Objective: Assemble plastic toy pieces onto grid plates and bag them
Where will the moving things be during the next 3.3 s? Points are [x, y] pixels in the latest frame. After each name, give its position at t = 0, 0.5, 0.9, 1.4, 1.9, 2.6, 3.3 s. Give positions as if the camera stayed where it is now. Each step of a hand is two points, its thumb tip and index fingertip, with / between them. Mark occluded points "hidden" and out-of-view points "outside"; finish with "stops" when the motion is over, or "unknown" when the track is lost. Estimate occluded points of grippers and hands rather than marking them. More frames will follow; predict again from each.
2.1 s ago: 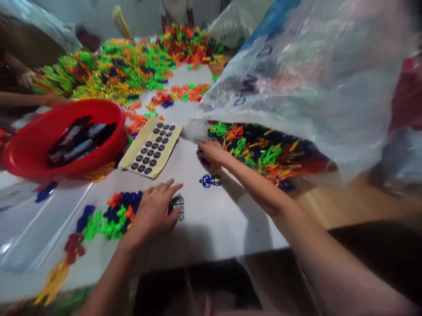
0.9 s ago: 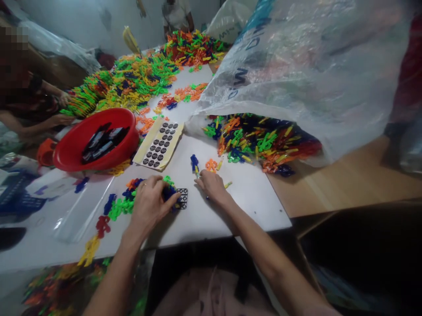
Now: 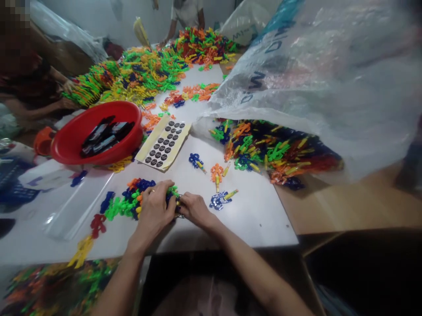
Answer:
blue plastic toy figure with yellow stick: [196, 162] [184, 167] [181, 190] [179, 189] hidden hidden hidden
orange plastic toy figure with yellow stick: [217, 175] [217, 175] [217, 175] [217, 175] [217, 168] [194, 180] hidden
left hand: [172, 196]/[175, 186] [174, 193]/[173, 183] [179, 194]/[171, 179] [176, 190]/[171, 175] [172, 186]/[174, 182] [179, 186]/[179, 191] [182, 199]/[181, 186]
right hand: [178, 209]/[180, 209] [192, 178]/[189, 172] [184, 198]/[182, 197] [180, 195]/[177, 191] [204, 184]/[205, 176] [193, 197]/[191, 189] [181, 213]/[178, 208]

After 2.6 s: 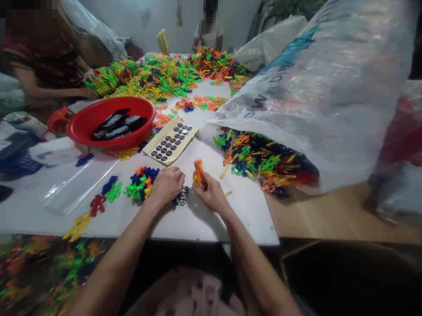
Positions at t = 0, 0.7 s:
left hand: [184, 177]/[183, 183] [185, 189]/[185, 178]
right hand: [194, 189]/[193, 182] [180, 205]/[176, 200]

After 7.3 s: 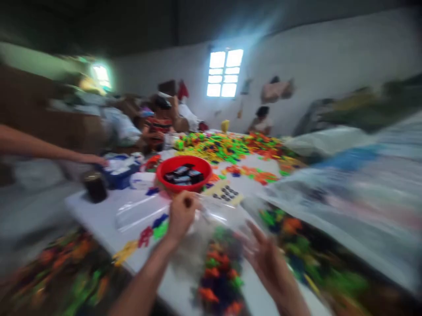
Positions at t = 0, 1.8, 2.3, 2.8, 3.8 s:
small clear plastic bag: [218, 224] hidden [165, 240] [194, 230] [229, 245]

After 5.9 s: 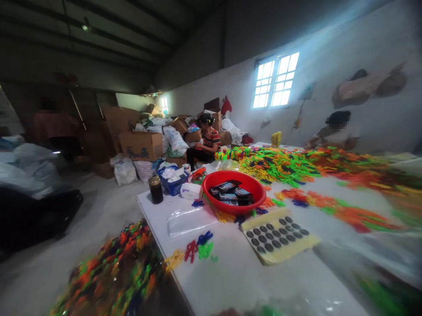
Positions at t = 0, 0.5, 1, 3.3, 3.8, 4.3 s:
black grid plate with colorful toy figures: hidden outside outside [293, 282] stops
small clear plastic bag: hidden outside outside [293, 282] stops
yellow sheet of round black stickers: [277, 234] [277, 234] [277, 234] [308, 203] outside outside

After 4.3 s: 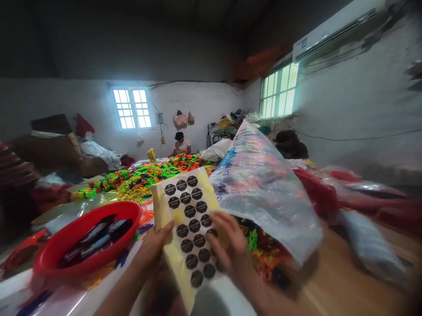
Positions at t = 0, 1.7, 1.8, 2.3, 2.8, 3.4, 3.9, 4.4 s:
yellow sheet of round black stickers: [190, 233] [193, 219] [192, 220] [217, 266] [201, 245] [202, 263] [202, 251] [203, 264]
left hand: [176, 221]/[180, 222] [165, 202]/[163, 202] [162, 203]/[160, 202] [166, 244]/[159, 246] [178, 229]/[174, 223] [176, 243]/[172, 227] [171, 243]/[166, 216] unknown
right hand: [211, 236]/[210, 219] [234, 216]/[239, 205] [234, 213]/[240, 203] [247, 227]/[241, 220] [247, 221]/[244, 214] [247, 241]/[241, 226] [246, 227]/[245, 208] [248, 223]/[249, 222]

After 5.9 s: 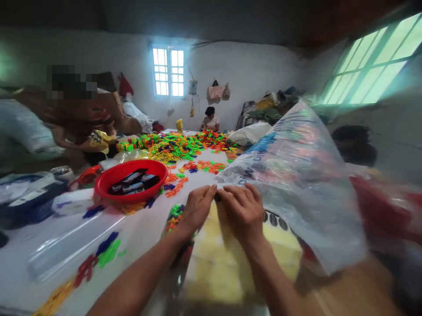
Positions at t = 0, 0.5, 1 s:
yellow sheet of round black stickers: [237, 255] [182, 183] [167, 195]
round black sticker: [218, 197] outside [173, 294]
left hand: [217, 187]/[214, 202] [145, 177]/[154, 176] [139, 234]/[140, 228]
right hand: [224, 198]/[217, 194] outside [175, 301]/[176, 293]

